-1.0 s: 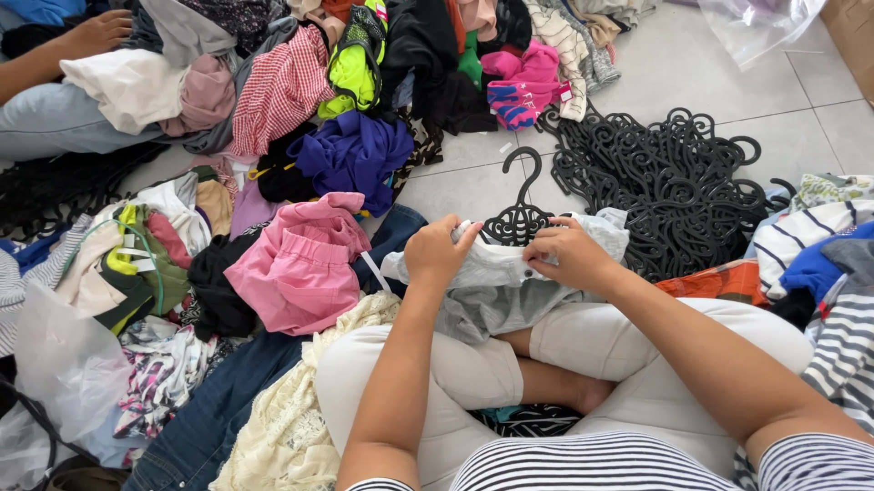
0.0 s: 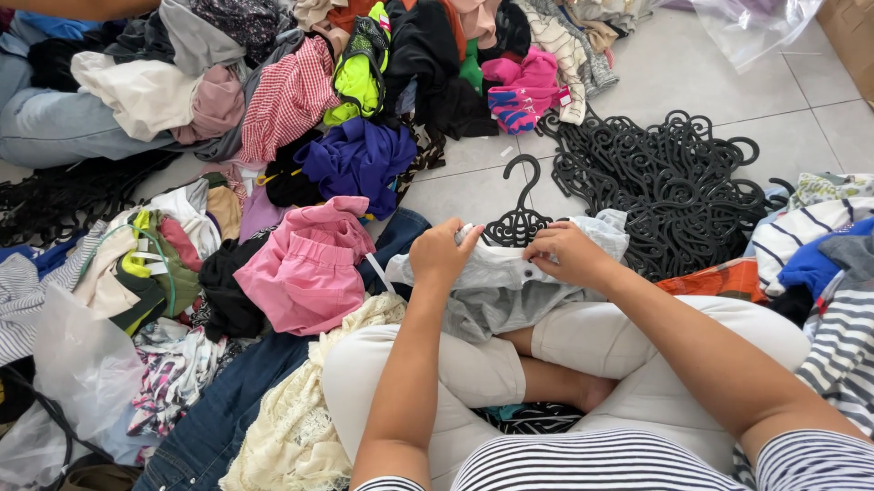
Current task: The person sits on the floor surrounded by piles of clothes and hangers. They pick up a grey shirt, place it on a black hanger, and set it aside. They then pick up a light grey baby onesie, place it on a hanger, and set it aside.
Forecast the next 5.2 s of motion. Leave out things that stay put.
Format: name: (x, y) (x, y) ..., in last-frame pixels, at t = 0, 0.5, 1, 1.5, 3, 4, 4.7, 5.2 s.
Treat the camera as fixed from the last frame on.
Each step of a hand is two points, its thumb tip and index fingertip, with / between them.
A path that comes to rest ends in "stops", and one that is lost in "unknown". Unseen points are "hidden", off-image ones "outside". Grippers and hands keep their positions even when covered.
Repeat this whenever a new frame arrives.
light grey shirt: (508, 284) (508, 284) (511, 278) (515, 277) outside outside hidden hidden
black plastic hanger: (519, 221) (520, 222) (512, 217) (513, 202) outside hidden hidden hidden
left hand: (480, 229)/(460, 240) (479, 229)/(460, 239) (468, 221)/(449, 233) (468, 218)/(443, 220) (858, 464)/(848, 443) (585, 355)/(586, 322) (442, 271)/(406, 248) (438, 222)/(422, 209)
right hand: (535, 261)/(529, 260) (535, 261)/(531, 260) (574, 249)/(577, 169) (601, 243)/(602, 199) outside outside (543, 326)/(518, 289) (540, 325)/(517, 284)

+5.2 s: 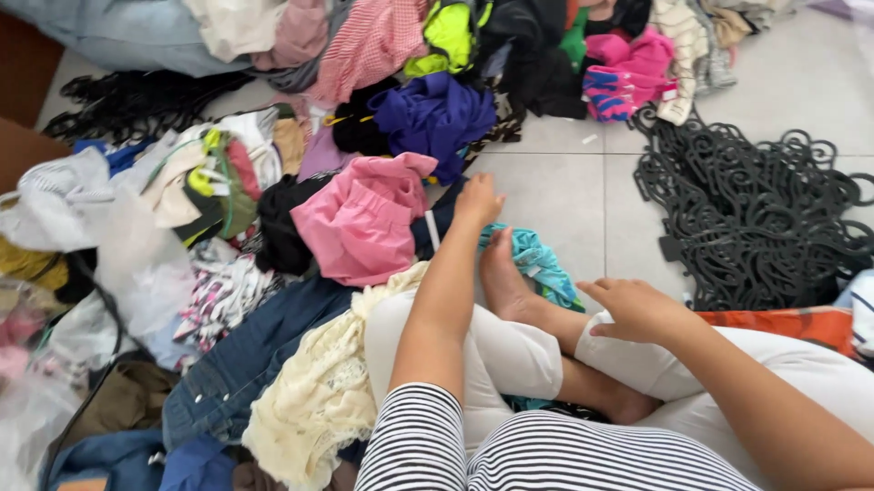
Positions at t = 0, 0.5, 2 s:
camouflage garment: (503, 125) (503, 125) (569, 241)
left hand: (504, 197)/(490, 179) (492, 161)/(461, 166) (383, 208)/(430, 187)
right hand: (595, 331)/(579, 282) (586, 321)/(571, 274) (645, 227)/(626, 228)

